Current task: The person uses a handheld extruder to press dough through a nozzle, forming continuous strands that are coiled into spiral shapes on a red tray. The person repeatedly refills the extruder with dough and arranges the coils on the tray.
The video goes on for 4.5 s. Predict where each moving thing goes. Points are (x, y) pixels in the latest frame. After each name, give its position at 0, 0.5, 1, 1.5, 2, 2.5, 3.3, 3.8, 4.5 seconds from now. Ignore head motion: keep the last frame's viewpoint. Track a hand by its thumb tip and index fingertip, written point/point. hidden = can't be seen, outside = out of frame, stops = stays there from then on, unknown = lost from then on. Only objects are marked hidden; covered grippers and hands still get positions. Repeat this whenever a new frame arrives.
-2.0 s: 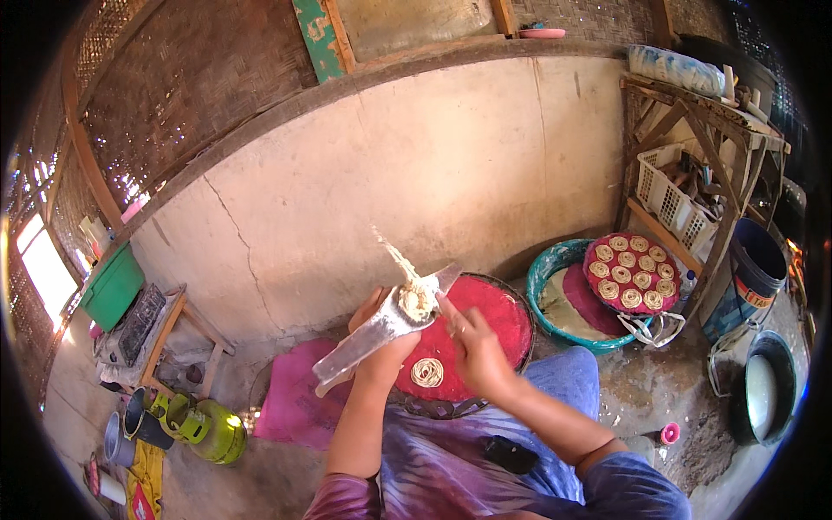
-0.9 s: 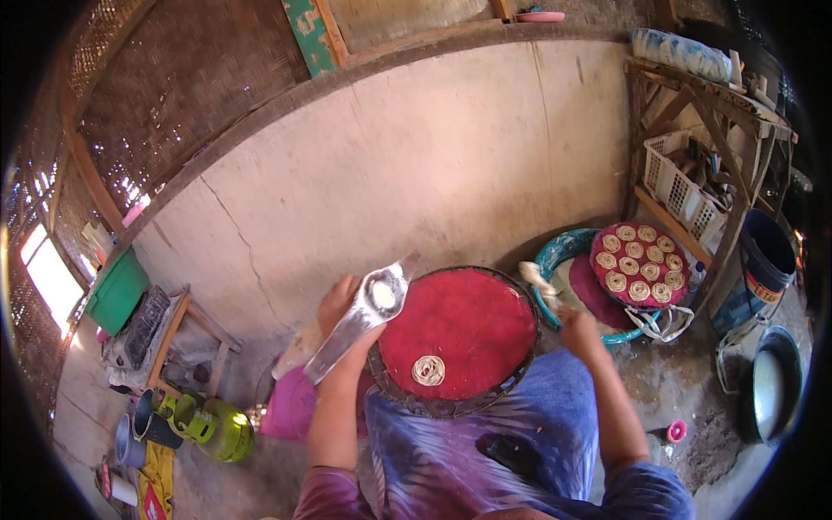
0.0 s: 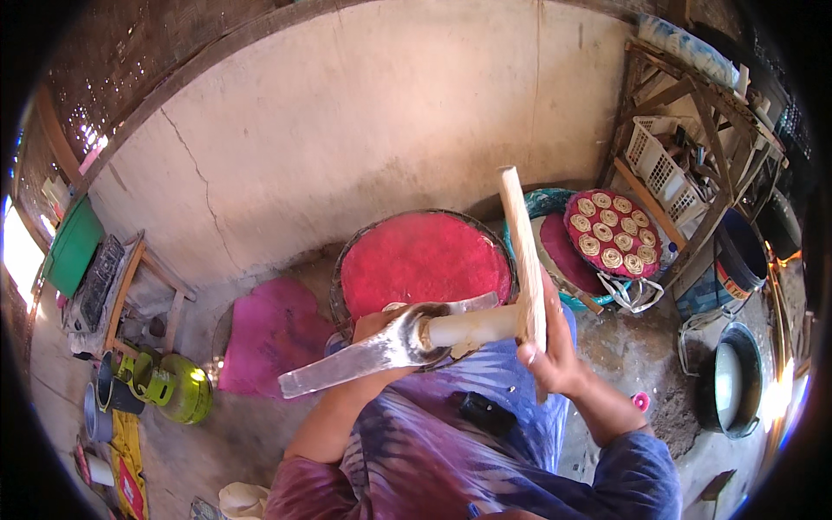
extruder body with brass barrel: (413, 337) (443, 395) (314, 393) (328, 386) (492, 392) (476, 309) (432, 287) (437, 287) (476, 284)
wooden plunger: (524, 305) (462, 365) (462, 414) (465, 411) (560, 343) (523, 258) (447, 255) (456, 257) (500, 260)
left hand: (432, 343)/(427, 313) (464, 410)/(471, 371) (432, 433)/(443, 412) (432, 432)/(445, 406) (405, 307)/(450, 240) (360, 152)/(451, 141) (339, 218)/(359, 209) (339, 214)/(361, 206) (448, 276)/(452, 267)
right hand: (516, 354)/(529, 274) (531, 354)/(498, 313) (618, 322)/(587, 309) (622, 333)/(595, 324) (580, 388)/(507, 430) (581, 270)/(507, 349) (490, 257)/(494, 301) (502, 257)/(505, 302) (536, 292)/(519, 313)

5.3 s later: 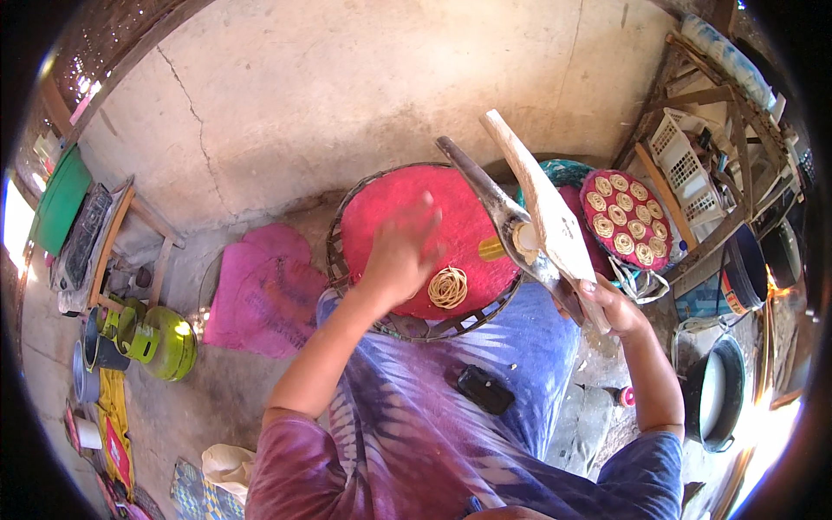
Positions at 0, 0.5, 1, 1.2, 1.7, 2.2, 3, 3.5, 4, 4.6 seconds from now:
extruder body with brass barrel: (517, 239) (511, 238) (511, 229) (498, 222) (530, 230) (544, 223) (449, 215) (439, 213) (454, 218) (465, 200)
wooden plunger: (553, 221) (538, 212) (529, 202) (516, 201) (550, 210) (570, 211) (464, 188) (447, 183) (466, 189) (489, 184)
left hand: (438, 234)/(438, 206) (421, 128)/(453, 127) (405, 141)/(428, 140) (391, 132)/(419, 132) (479, 159)/(496, 167) (495, 218)/(496, 229) (349, 136)/(379, 131) (338, 148)/(361, 140) (360, 145)/(389, 137) (432, 196)/(442, 214)
right hand: (584, 285)/(555, 285) (579, 224)/(552, 269) (565, 210)/(562, 263) (560, 213)/(562, 273) (590, 233)/(577, 273) (601, 239)/(582, 270) (507, 195)/(499, 243) (481, 188)/(502, 234) (502, 198)/(513, 242) (526, 199)/(523, 237)

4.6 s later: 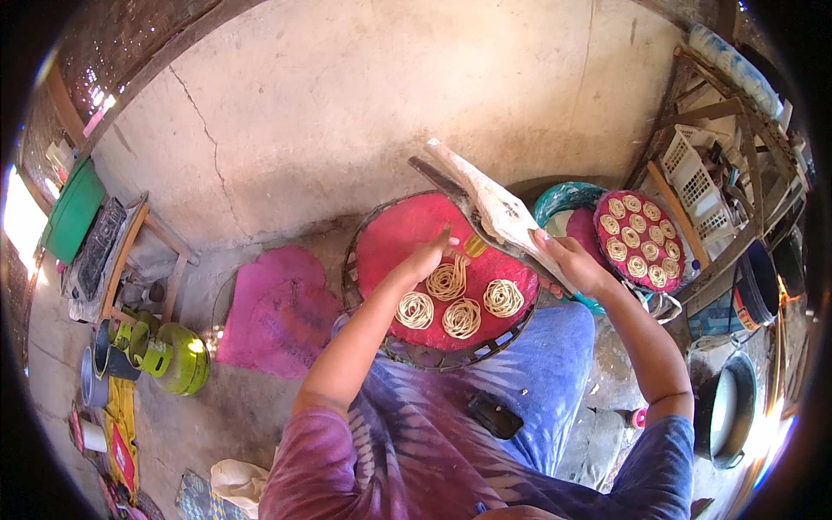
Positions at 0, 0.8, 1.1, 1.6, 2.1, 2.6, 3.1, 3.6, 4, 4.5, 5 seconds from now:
extruder body with brass barrel: (478, 231) (491, 229) (476, 232) (484, 239) (504, 238) (522, 216) (529, 230) (536, 242) (534, 249) (548, 235) (566, 227)
wooden plunger: (503, 214) (506, 209) (486, 208) (495, 214) (518, 216) (543, 204) (546, 210) (547, 216) (546, 227) (570, 218) (589, 222)
left hand: (446, 225)/(457, 242) (388, 144)/(420, 147) (384, 158)/(408, 159) (384, 157)/(407, 159) (479, 204)/(482, 211) (485, 239)/(481, 240) (428, 135)/(463, 144) (445, 154)/(461, 165) (449, 157)/(467, 172) (532, 201)/(535, 235) (519, 223)/(521, 235)
right hand: (539, 230)/(536, 267) (547, 216)/(541, 263) (522, 211)/(538, 263) (530, 216)/(544, 264) (555, 228)/(552, 261) (575, 220)/(568, 257) (584, 220)/(580, 271) (577, 217)/(593, 263) (580, 232)/(586, 271) (604, 231)/(602, 268) (617, 245)/(603, 280)

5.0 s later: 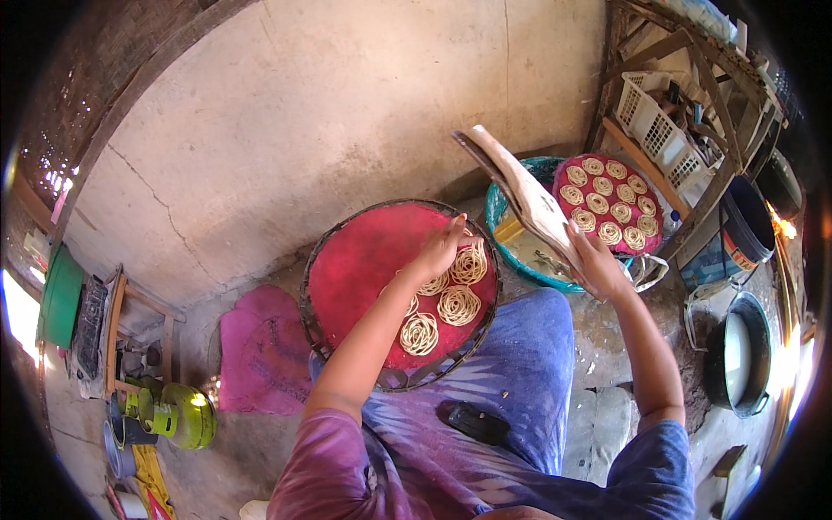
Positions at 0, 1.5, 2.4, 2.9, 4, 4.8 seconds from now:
extruder body with brass barrel: (512, 214) (568, 272) (576, 269) (575, 263) (444, 395) (322, 279)
wooden plunger: (537, 204) (595, 259) (603, 260) (601, 248) (386, 389) (481, 218)
left hand: (463, 221)/(474, 231) (414, 264)/(422, 261) (396, 360)/(408, 359) (309, 275)/(309, 268) (457, 417)/(468, 416) (327, 272)/(335, 237)
right hand: (573, 222)/(566, 262) (592, 312)/(560, 324) (600, 308)/(567, 324) (600, 305)/(569, 319) (427, 415)/(379, 363) (591, 181)/(588, 178)

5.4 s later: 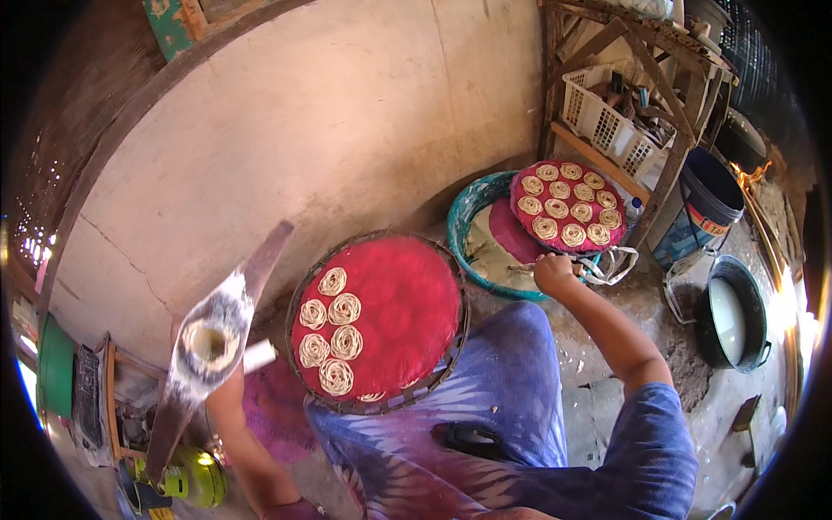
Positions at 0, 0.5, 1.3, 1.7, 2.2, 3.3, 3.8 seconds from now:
extruder body with brass barrel: (211, 344) (232, 371) (344, 308) (265, 309) (292, 340) (303, 375) (312, 375)
wooden plunger: (257, 356) (196, 360) (261, 375) (312, 386) (260, 407) (234, 421) (246, 420)
wooden dough spatula: (530, 268) (500, 261) (484, 250) (374, 316) (355, 384) (325, 432) (351, 431)
left hand: (229, 329)/(196, 311) (249, 361)/(207, 341) (362, 318)/(342, 290) (321, 301)/(297, 283) (330, 346)/(312, 316) (316, 360)/(288, 352) (338, 369)/(310, 352)
right hand: (539, 273)/(541, 271) (512, 273)/(513, 274) (543, 262)/(529, 265) (447, 332)/(430, 310) (456, 364)/(414, 341) (420, 390)/(390, 366) (412, 388)/(390, 368)

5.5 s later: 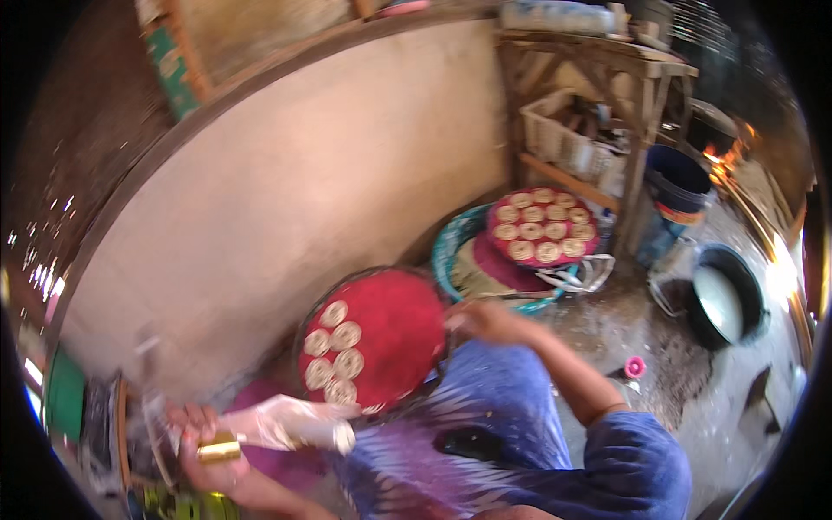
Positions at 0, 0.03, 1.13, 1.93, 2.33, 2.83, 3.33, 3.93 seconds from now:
extruder body with brass barrel: (175, 435) (168, 434) (390, 404) (430, 417) (361, 345) (343, 360) (354, 360) (374, 344)
wooden plunger: (293, 424) (311, 425) (460, 357) (462, 343) (366, 301) (344, 327) (353, 329) (384, 315)
left hand: (191, 426)/(187, 419) (192, 433)/(193, 426) (416, 415)/(404, 384) (282, 366)/(308, 292) (264, 294)/(285, 268) (250, 331)/(259, 312) (257, 326)/(269, 315) (366, 338)/(361, 326)
right hand: (473, 326)/(461, 327) (447, 344)/(432, 346) (463, 390)/(455, 305) (526, 350)/(469, 448) (419, 305)/(424, 352) (373, 337)/(378, 348) (395, 338)/(404, 353) (434, 337)/(435, 350)

